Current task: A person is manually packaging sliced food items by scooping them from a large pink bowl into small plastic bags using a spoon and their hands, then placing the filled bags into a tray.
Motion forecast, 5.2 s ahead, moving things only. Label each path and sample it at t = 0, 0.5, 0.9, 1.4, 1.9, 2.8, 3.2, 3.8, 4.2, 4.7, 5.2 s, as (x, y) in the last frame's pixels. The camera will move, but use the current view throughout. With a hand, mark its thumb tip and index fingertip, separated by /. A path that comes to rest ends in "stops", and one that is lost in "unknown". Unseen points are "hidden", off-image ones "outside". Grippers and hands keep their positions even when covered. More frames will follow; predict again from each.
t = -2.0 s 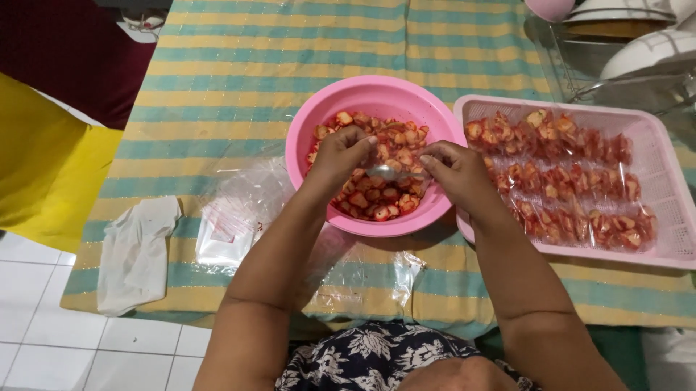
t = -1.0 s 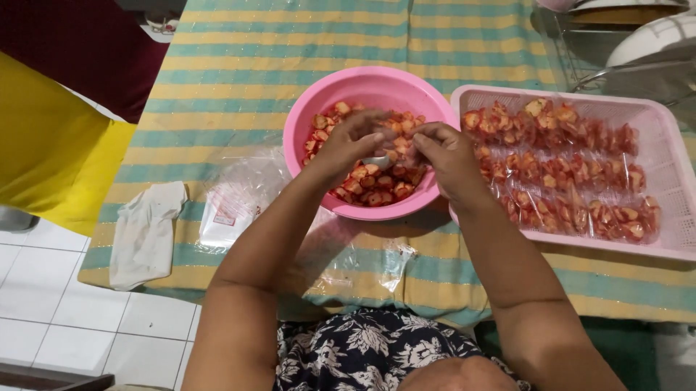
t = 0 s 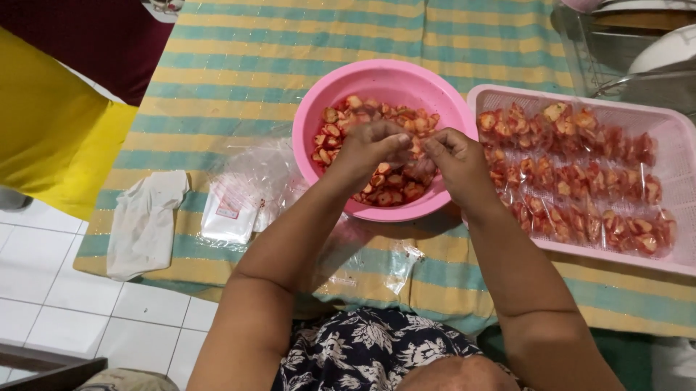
small clear plastic bag: (416, 151) (414, 140) (413, 143) (423, 143) (423, 131) (412, 156) (415, 157) (395, 129) (367, 113) stops
left hand: (404, 135)/(407, 135) (398, 119)/(396, 129) (408, 128)/(408, 127) (422, 156)/(421, 139) (411, 140)/(395, 91) (395, 124)/(395, 107) (405, 131)/(402, 109) (370, 111)/(369, 111) (334, 98)/(336, 103) (334, 96)/(342, 98) (336, 98)/(342, 100)
right hand: (426, 139)/(424, 150) (463, 124)/(460, 130) (438, 148)/(419, 126) (439, 157)/(417, 118) (424, 177)/(420, 127) (396, 175)/(385, 159) (401, 176)/(386, 159) (398, 179)/(397, 138) (428, 166)/(430, 140) (441, 169)/(424, 170) (431, 172)/(412, 171)

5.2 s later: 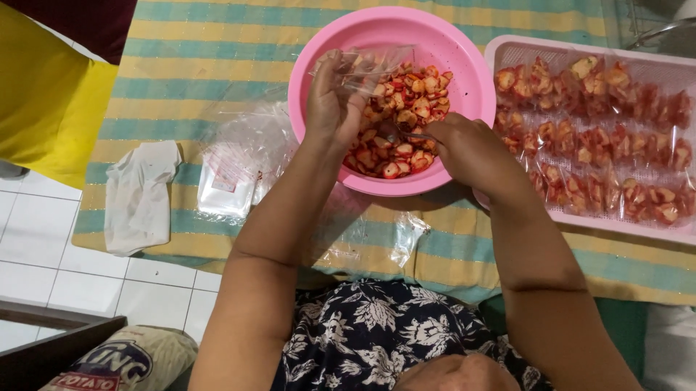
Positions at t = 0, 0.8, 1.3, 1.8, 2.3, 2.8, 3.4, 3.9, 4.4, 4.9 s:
metal spoon: (413, 136) (409, 147) (407, 156) (407, 154) (408, 149) (409, 145) (402, 155) (406, 156) (428, 140) (442, 73)
right hand: (444, 141)/(422, 139) (434, 149)/(416, 143) (432, 154)/(414, 153) (424, 156)/(414, 153) (431, 151)/(417, 144) (432, 148)/(419, 145) (418, 159)/(401, 151) (427, 157)/(412, 155) (458, 142)/(444, 136) (496, 71)/(482, 71)

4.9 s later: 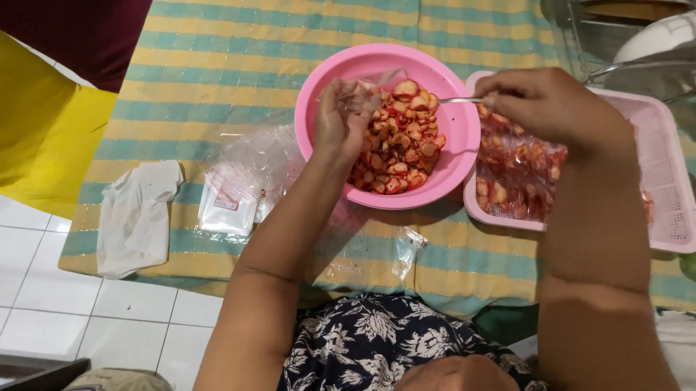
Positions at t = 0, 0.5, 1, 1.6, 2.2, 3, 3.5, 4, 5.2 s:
metal spoon: (450, 100) (419, 66) (465, 84) (438, 166) (431, 166) (407, 171) (407, 170) (412, 173) (415, 163)
small clear plastic bag: (373, 91) (379, 96) (362, 68) (369, 77) stops
left hand: (336, 81)/(346, 83) (364, 85)/(359, 70) (332, 81)/(331, 69) (347, 89)/(333, 70) (354, 91)/(347, 84) (348, 86)/(345, 88) stops
right hand: (490, 100)/(476, 101) (468, 57)/(447, 62) (508, 81)/(496, 82) (458, 167)/(458, 171) (453, 165)/(445, 161) (426, 169)/(415, 165) (423, 170)/(412, 166) (433, 172)/(423, 168) (438, 160)/(428, 161)

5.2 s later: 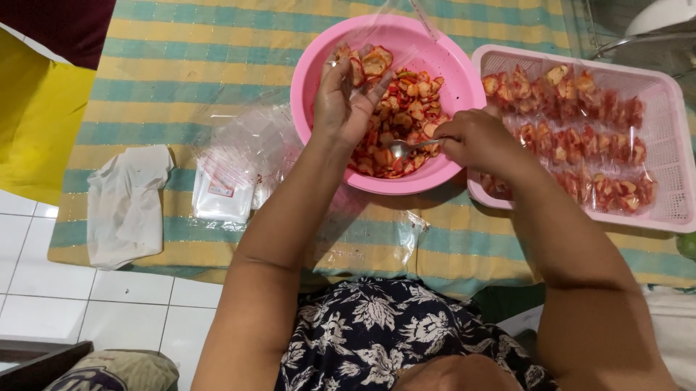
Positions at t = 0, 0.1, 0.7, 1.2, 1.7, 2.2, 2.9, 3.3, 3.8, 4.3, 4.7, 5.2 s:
metal spoon: (420, 144) (421, 145) (424, 145) (508, 59) (460, 26) (428, 16) (450, 27) (453, 26) (497, 21) (457, 46) (450, 38) (510, 56)
small clear plastic bag: (378, 53) (378, 54) (378, 53) (382, 53) (390, 54) (388, 47) (403, 62) (409, 64) (407, 61) (400, 66) (398, 64) (385, 58)
left hand: (348, 62)/(347, 61) (347, 61)/(347, 56) (347, 60)/(345, 61) (350, 59)/(348, 58) (363, 59)/(364, 50) (368, 62)/(364, 45) (384, 71)/(381, 49) (391, 75)/(389, 49) (385, 77)/(379, 52) (390, 74)/(378, 47) (391, 77)/(381, 56) (375, 69)/(361, 52)
right hand: (445, 142)/(434, 142) (443, 142)/(433, 143) (448, 143)/(436, 139) (552, 68)/(539, 64) (495, 15)/(489, 17) (462, 3)/(458, 4) (494, 13)/(487, 10) (499, 14)/(492, 6) (549, 3)/outside (504, 27)/(492, 23) (493, 24)/(483, 18) (557, 78)/(541, 71)

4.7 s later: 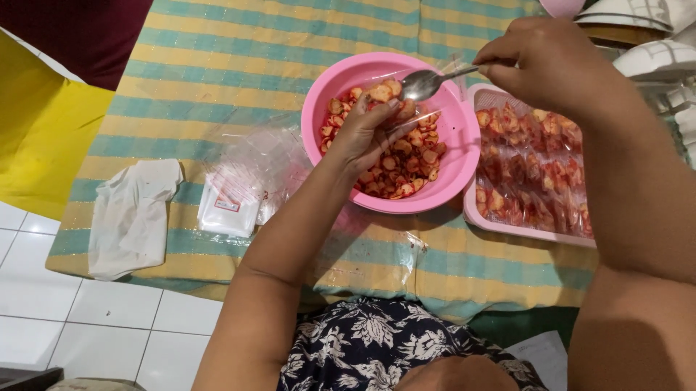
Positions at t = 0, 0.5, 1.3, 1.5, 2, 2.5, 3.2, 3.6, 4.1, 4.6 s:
metal spoon: (449, 75) (501, 93) (439, 162) stops
small clear plastic bag: (402, 96) (390, 90) (417, 120) (423, 132) (430, 122) (425, 131) (429, 132) (430, 137) (432, 145) (437, 139)
left hand: (397, 106)/(387, 88) (382, 98)/(369, 84) (402, 115)/(398, 89) (410, 123)/(405, 89) (422, 131)/(420, 108) (416, 121)/(416, 111) (408, 121)/(412, 122) (403, 120)/(408, 121) (404, 130)/(416, 134) (430, 150)/(422, 125)
right hand: (486, 65)/(477, 60) (542, 112)/(528, 106) (449, 141)/(458, 109) (434, 138)/(439, 115) (438, 119)/(437, 118) (436, 131)/(441, 126) (447, 133)/(449, 126) (453, 133)/(453, 123) (455, 140)/(454, 140) (456, 135)/(455, 138)

